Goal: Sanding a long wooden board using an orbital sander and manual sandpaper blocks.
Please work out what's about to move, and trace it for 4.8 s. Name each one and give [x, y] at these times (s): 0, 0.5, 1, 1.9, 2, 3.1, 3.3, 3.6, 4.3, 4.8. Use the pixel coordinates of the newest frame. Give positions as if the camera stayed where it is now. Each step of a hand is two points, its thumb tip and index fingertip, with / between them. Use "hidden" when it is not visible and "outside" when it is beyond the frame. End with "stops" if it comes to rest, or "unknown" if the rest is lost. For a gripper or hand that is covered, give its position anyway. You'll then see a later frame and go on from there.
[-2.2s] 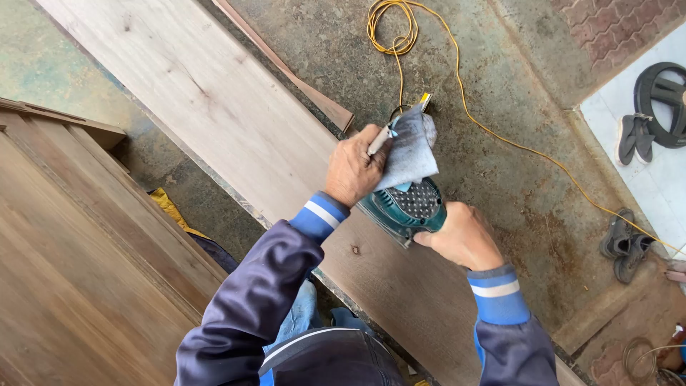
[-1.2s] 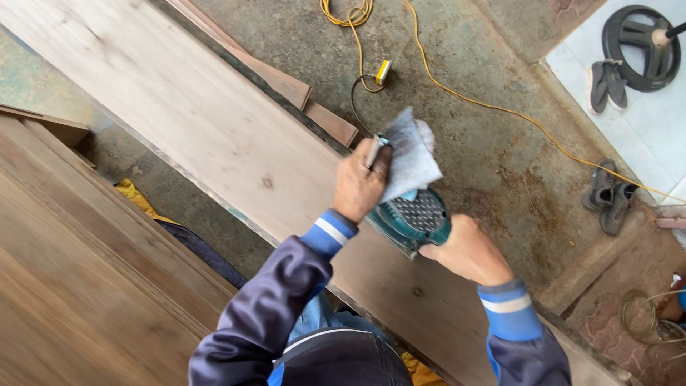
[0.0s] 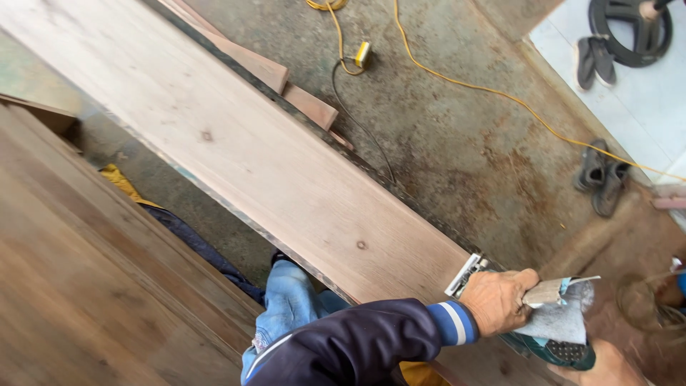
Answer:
teal orbital sander: [541, 338] [487, 273] [425, 225] [294, 124] [281, 117] [377, 259] [490, 336] [538, 365] [501, 320] [475, 292]
sanding block with gray sandpaper sheet: [557, 306] [485, 237] [416, 179] [267, 61] [253, 53] [353, 205] [462, 277] [532, 314] [548, 301] [508, 270]
left hand: [530, 306]/[529, 290] [464, 236]/[460, 226] [398, 179]/[395, 170] [254, 58]/[250, 62] [239, 48]/[237, 54] [338, 199]/[344, 207] [448, 263]/[445, 256] [518, 302]/[512, 300] [522, 305]/[531, 282] [482, 276]/[486, 255]
right hand: [552, 365]/[555, 340] [505, 298]/[513, 278] [444, 248]/[462, 237] [321, 158]/[338, 144] [310, 151]/[329, 138] [390, 293]/[407, 280] [512, 372]/[517, 358] outside/[557, 379] [534, 353]/[546, 316] [489, 320]/[501, 283]

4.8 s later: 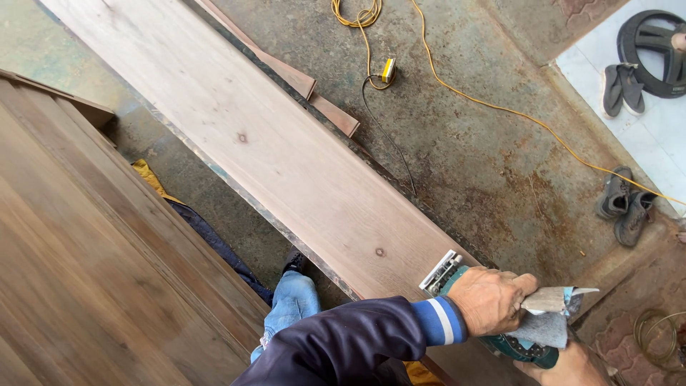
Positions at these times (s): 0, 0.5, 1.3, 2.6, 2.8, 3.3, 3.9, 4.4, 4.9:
teal orbital sander: [506, 330] [461, 298] [361, 218] outside outside [470, 369] [391, 292] [329, 233] [323, 234]
sanding block with gray sandpaper sheet: [548, 312] [489, 273] [377, 180] [553, 374] outside [504, 355] [406, 250] [336, 183] [325, 184]
left hand: [519, 316]/[525, 294] [466, 272]/[469, 256] [355, 176]/[359, 166] [523, 369]/[525, 349] outside/[535, 376] [477, 349]/[485, 330] [383, 248]/[387, 236] [322, 175]/[320, 174] [315, 173]/[304, 176]
right hand: [517, 360]/[531, 321] [473, 328]/[490, 301] [374, 250]/[384, 234] outside outside outside/[505, 375] [403, 320]/[421, 303] [345, 266]/[366, 254] [344, 270]/[366, 256]

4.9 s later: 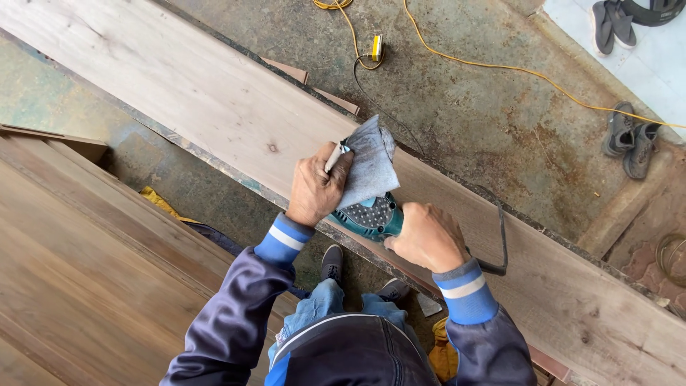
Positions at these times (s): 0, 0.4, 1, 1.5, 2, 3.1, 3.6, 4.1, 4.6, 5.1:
teal orbital sander: [366, 212] [399, 251] [599, 353] outside outside outside outside [620, 369] outside outside
sanding block with gray sandpaper sheet: [362, 163] [400, 203] [619, 318] outside outside outside outside [644, 348] outside outside
left hand: [352, 154]/[340, 159] [385, 199]/[384, 195] [589, 318]/[587, 311] outside outside outside outside [611, 347]/[611, 339] outside outside
right hand: [389, 243]/[407, 227] [418, 276]/[431, 261] [609, 371]/[610, 360] outside outside outside outside [634, 377]/[641, 372] outside outside

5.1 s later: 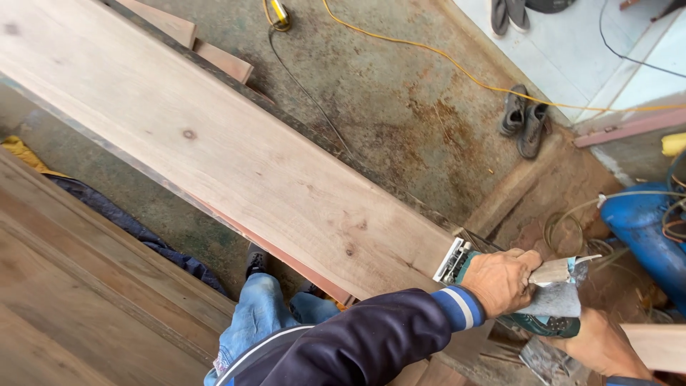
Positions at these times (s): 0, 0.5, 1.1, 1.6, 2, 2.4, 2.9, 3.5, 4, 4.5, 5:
teal orbital sander: [525, 308] [461, 245] [368, 184] [301, 135] [325, 154] [417, 224] [530, 319] [520, 306] [501, 286] [477, 263] [436, 236]
sanding block with gray sandpaper sheet: [555, 284] [474, 203] [364, 129] [291, 73] [322, 94] [424, 170] [551, 278] [538, 263] [514, 240] [483, 212] [435, 183]
left hand: [534, 286]/[531, 270] [456, 203]/[453, 194] [347, 129]/[344, 126] [278, 64]/[274, 73] [310, 85]/[298, 96] [411, 161]/[401, 164] [530, 276]/[524, 268] [518, 262]/[512, 253] [496, 238]/[489, 232] [465, 216]/[461, 204] [418, 185]/[414, 177]
right hand: [540, 337]/[551, 312] [486, 274]/[501, 257] [387, 209]/[403, 190] [328, 171]/[347, 158] [347, 190]/[364, 175] [431, 258]/[443, 237] [538, 347]/[548, 329] [529, 331]/[539, 312] [509, 310]/[522, 297] [489, 288]/[503, 274] [449, 262]/[466, 247]

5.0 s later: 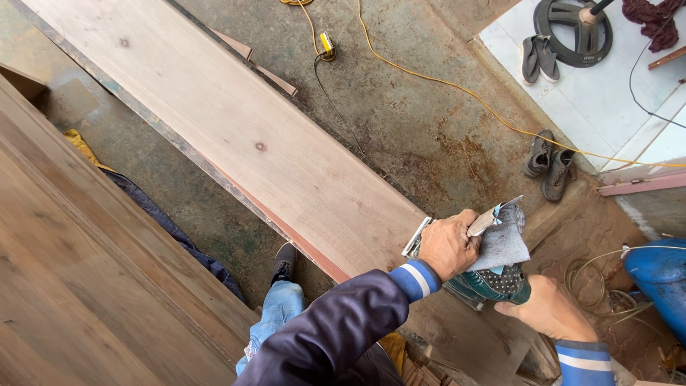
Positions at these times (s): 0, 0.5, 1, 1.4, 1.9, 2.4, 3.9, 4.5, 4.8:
teal orbital sander: [488, 282] [462, 258] [436, 231] [412, 212] [379, 185] [397, 217] [513, 349] [484, 316] [459, 289]
sanding block with gray sandpaper sheet: [496, 234] [468, 208] [440, 180] [413, 158] [376, 129] [395, 160] [534, 312] [495, 276] [466, 246]
left hand: [479, 234]/[475, 225] [453, 209]/[447, 202] [424, 179]/[422, 173] [399, 156]/[395, 153] [363, 124]/[358, 128] [387, 148]/[386, 150] [511, 312]/[512, 296] [475, 274]/[473, 262] [448, 244]/[444, 237]
right hand: [496, 307]/[511, 293] [475, 284]/[489, 272] [449, 261]/[465, 248] [428, 243]/[443, 231] [398, 216]/[410, 200] [414, 250]/[433, 235] [518, 375]/[530, 356] [492, 340]/[503, 318] [468, 315]/[481, 298]

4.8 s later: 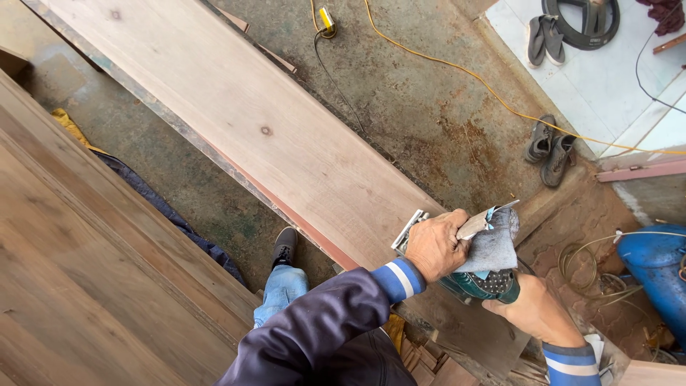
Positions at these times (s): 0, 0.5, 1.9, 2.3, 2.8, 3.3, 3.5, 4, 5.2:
teal orbital sander: [477, 279] [440, 245] [482, 304] outside outside [510, 355] [488, 339] [450, 302] [341, 214]
sanding block with gray sandpaper sheet: [488, 237] [442, 200] [485, 258] [582, 370] [578, 368] [530, 324] [507, 305] [456, 262] [336, 161]
left hand: [469, 235]/[465, 228] [425, 196]/[419, 192] [469, 251]/[471, 247] [556, 365]/[557, 361] [555, 363]/[556, 350] [507, 321]/[506, 309] [484, 301]/[484, 289] [436, 263]/[436, 250] [322, 154]/[318, 158]
right hand: [484, 303]/[495, 286] [450, 269]/[464, 251] [488, 330]/[499, 317] outside outside [512, 373]/[531, 361] [495, 360]/[511, 343] [455, 323]/[474, 303] [361, 246]/[380, 232]

